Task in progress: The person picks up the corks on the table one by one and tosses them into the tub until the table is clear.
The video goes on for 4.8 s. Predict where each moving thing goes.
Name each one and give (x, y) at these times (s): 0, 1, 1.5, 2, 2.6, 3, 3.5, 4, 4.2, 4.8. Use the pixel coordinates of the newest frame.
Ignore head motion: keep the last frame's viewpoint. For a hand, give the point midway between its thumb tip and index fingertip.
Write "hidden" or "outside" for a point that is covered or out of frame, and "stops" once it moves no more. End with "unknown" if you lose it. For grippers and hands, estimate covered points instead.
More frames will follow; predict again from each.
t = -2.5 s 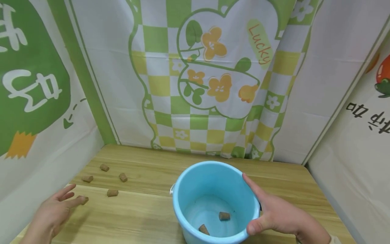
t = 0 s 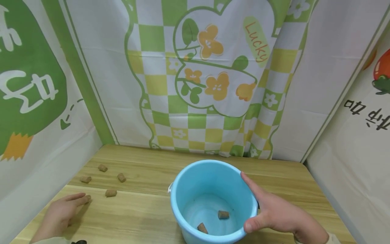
brown cork: (88, 199) (94, 188) (108, 176) (124, 168) (150, 172) (164, 175) (178, 177) (182, 178) (182, 178) (200, 226)
left hand: (85, 193) (94, 185) (107, 172) (122, 167) (147, 166) (161, 170) (175, 174) (179, 175) stops

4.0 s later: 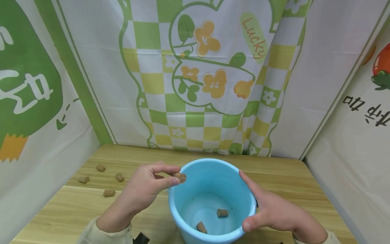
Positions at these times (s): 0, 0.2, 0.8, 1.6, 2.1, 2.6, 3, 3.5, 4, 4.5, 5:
brown cork: (180, 178) (180, 177) (198, 225) stops
brown cork: (109, 193) (109, 193) (109, 193) (109, 193) (109, 193) (109, 193) (109, 193) (109, 193) (112, 194) (115, 194) (124, 185)
left hand: (177, 174) (177, 174) (176, 173) (118, 155) (102, 169) (103, 179) (103, 188) (105, 188) (110, 190) (113, 191) (121, 183)

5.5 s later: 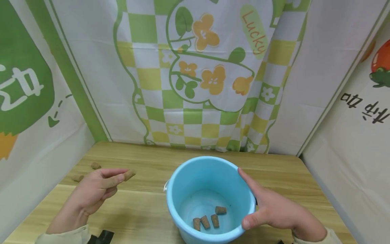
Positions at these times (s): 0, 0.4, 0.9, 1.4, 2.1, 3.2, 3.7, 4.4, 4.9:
brown cork: (129, 175) (144, 177) (157, 172) (168, 172) (174, 170) (190, 207) stops
left hand: (125, 171) (140, 174) (153, 171) (164, 171) (170, 168) (120, 153) (68, 165) (67, 180) (75, 174)

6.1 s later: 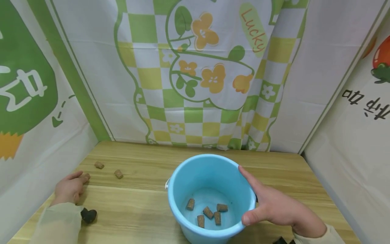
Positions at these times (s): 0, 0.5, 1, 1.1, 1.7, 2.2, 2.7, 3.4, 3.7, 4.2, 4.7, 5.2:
brown cork: (86, 177) (84, 177) (78, 171) (79, 167) (113, 146) (151, 145) (171, 157) (182, 167) (187, 172) (205, 217) stops
left hand: (83, 172) (80, 173) (74, 168) (75, 165) (111, 146) (148, 145) (168, 157) (179, 165) (180, 166) (184, 165) (175, 162) (150, 145)

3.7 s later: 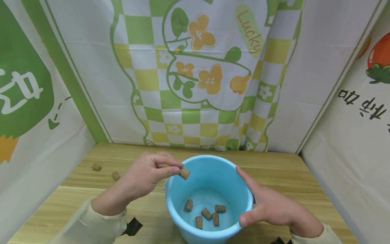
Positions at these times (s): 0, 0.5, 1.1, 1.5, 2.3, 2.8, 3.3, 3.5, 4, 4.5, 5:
brown cork: (184, 174) (203, 219) stops
brown cork: (116, 176) (116, 176) (116, 176) (116, 176) (116, 176) (116, 176) (116, 176) (118, 177) (121, 179) (122, 181) (123, 181)
left hand: (177, 167) (181, 166) (172, 163) (147, 146) (111, 160) (109, 171) (112, 172) (115, 173) (119, 175) (120, 176) (121, 177)

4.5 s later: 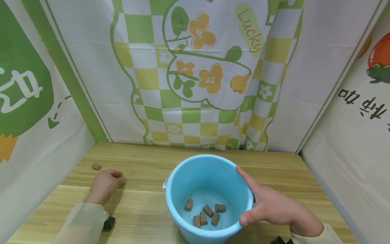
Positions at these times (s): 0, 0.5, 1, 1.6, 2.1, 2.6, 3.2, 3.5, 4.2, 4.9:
brown cork: (122, 180) (123, 181) (126, 181) (125, 180) (132, 177) (141, 168) (149, 161) (153, 161) (171, 166) (176, 167)
left hand: (120, 176) (121, 176) (123, 176) (123, 176) (131, 171) (139, 162) (147, 157) (151, 157) (168, 162) (173, 164)

